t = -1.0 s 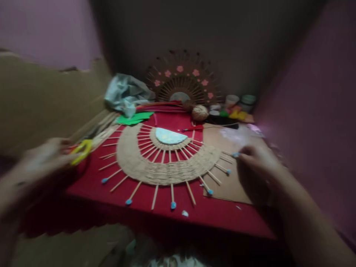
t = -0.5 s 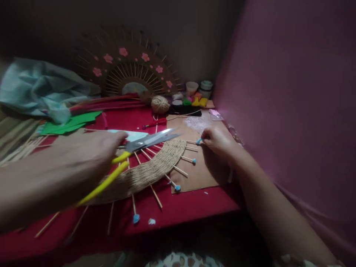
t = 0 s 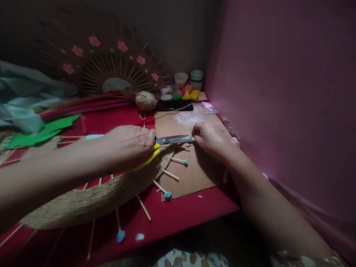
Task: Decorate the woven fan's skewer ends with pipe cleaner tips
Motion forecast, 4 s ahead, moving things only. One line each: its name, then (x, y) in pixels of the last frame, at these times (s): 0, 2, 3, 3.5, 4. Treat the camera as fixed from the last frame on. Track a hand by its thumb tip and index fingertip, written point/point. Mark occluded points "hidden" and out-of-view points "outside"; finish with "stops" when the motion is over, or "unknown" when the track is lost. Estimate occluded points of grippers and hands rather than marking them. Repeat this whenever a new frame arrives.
woven twine and skewer fan: (108, 172) (124, 167) (124, 167) (122, 159) (126, 147)
light blue pipe cleaner: hidden hidden hidden (112, 137) (116, 113)
right hand: (198, 136)/(192, 137) (194, 132)/(195, 130) (93, 169)/(92, 165) (71, 173)/(83, 172) (99, 162)/(111, 163)

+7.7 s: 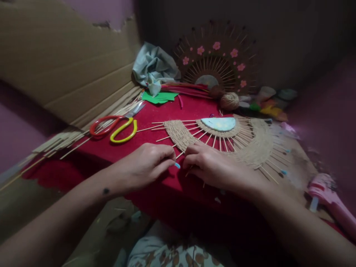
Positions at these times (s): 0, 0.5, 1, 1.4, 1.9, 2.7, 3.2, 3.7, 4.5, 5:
light blue pipe cleaner: (176, 165) (159, 188) (136, 218) (131, 213) (134, 201) (129, 190) (128, 181) (123, 175) (181, 165) (182, 164)
left hand: (175, 161)/(171, 168) (179, 167)/(176, 176) (182, 171)/(175, 182) (185, 172)/(179, 182) (186, 173)/(183, 177) (189, 176)/(182, 185) (185, 177)/(184, 183) (177, 168)/(170, 176) (179, 172)/(176, 174) (177, 161)/(178, 167)
right hand: (190, 168)/(184, 173) (188, 166)/(182, 168) (187, 164)/(181, 168) (190, 166)/(185, 168) (187, 168)/(183, 170) (186, 168)/(182, 172) (189, 168)/(182, 171) (190, 164)/(184, 169) (192, 159)/(186, 163) (191, 159)/(182, 162)

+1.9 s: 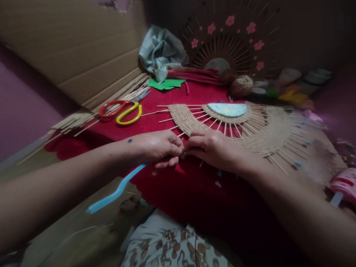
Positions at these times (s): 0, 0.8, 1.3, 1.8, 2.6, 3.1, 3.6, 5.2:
light blue pipe cleaner: (132, 174) (128, 164) (127, 156) (123, 150) (181, 146) (181, 146) (182, 146) hidden
left hand: (186, 155)/(181, 158) (189, 158)/(181, 165) (185, 159)/(182, 164) (176, 149)/(169, 156) (178, 152)/(176, 156) (176, 143)/(178, 149) (185, 154)/(179, 162) unknown
right hand: (187, 151)/(184, 153) (186, 151)/(183, 156) (189, 151)/(182, 154) (190, 147)/(185, 153) (193, 142)/(186, 147) (192, 142)/(183, 145) (193, 144)/(186, 146) (189, 141)/(184, 145)

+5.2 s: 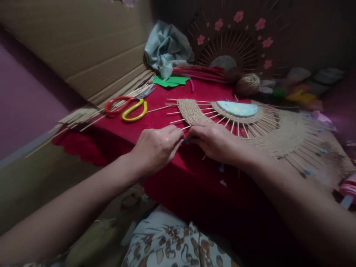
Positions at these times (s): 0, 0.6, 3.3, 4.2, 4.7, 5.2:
scissors with red and yellow handles: (133, 103) (133, 103) (156, 168) (132, 106) (135, 98) (135, 98)
light blue pipe cleaner: hidden (179, 138) (170, 113) (194, 91) (180, 86) (166, 89)
right hand: (194, 139)/(189, 143) (187, 141)/(186, 144) (180, 136)/(185, 136) (191, 115)/(198, 115) (181, 112)/(188, 116) (174, 114)/(180, 118)

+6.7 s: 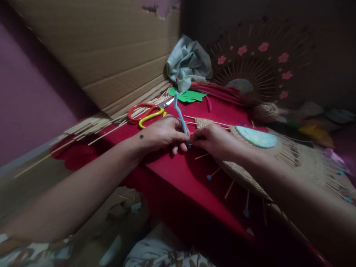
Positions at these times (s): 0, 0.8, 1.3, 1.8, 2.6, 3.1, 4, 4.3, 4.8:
light blue pipe cleaner: (181, 119) (183, 117) (186, 115) (188, 119) (190, 113) (190, 114) (209, 158) (188, 168) (172, 144)
left hand: (191, 140)/(192, 140) (191, 141)/(193, 143) (192, 138)/(194, 134) (191, 137)/(193, 137) (192, 137)/(192, 137) (193, 137)/(193, 136) (196, 143)/(199, 147) (193, 153)/(198, 155) (184, 142)/(185, 144)
right hand: (194, 144)/(190, 147) (193, 147)/(193, 147) (188, 145)/(189, 146) (187, 143)/(190, 146) (193, 143)/(189, 147) (191, 144)/(190, 148) (193, 143)/(192, 146) (195, 139)/(193, 141) (196, 141)/(195, 143)

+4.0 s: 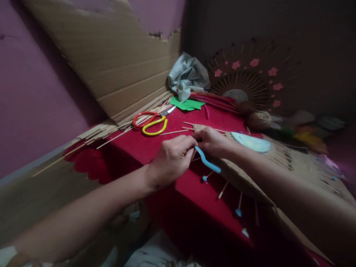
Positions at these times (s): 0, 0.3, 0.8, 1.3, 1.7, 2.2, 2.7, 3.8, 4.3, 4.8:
light blue pipe cleaner: (205, 161) (186, 170) (172, 149) (174, 135) (187, 158) (187, 142) (180, 140) (175, 146) (179, 142) (182, 139)
left hand: (194, 147)/(197, 151) (191, 157)/(196, 158) (183, 147)/(184, 148) (190, 141)/(189, 142) (194, 154)/(197, 159) (186, 148)/(187, 153) (191, 151)/(188, 146) (186, 153)/(190, 146) (190, 152)/(189, 153) (187, 151)/(189, 153)

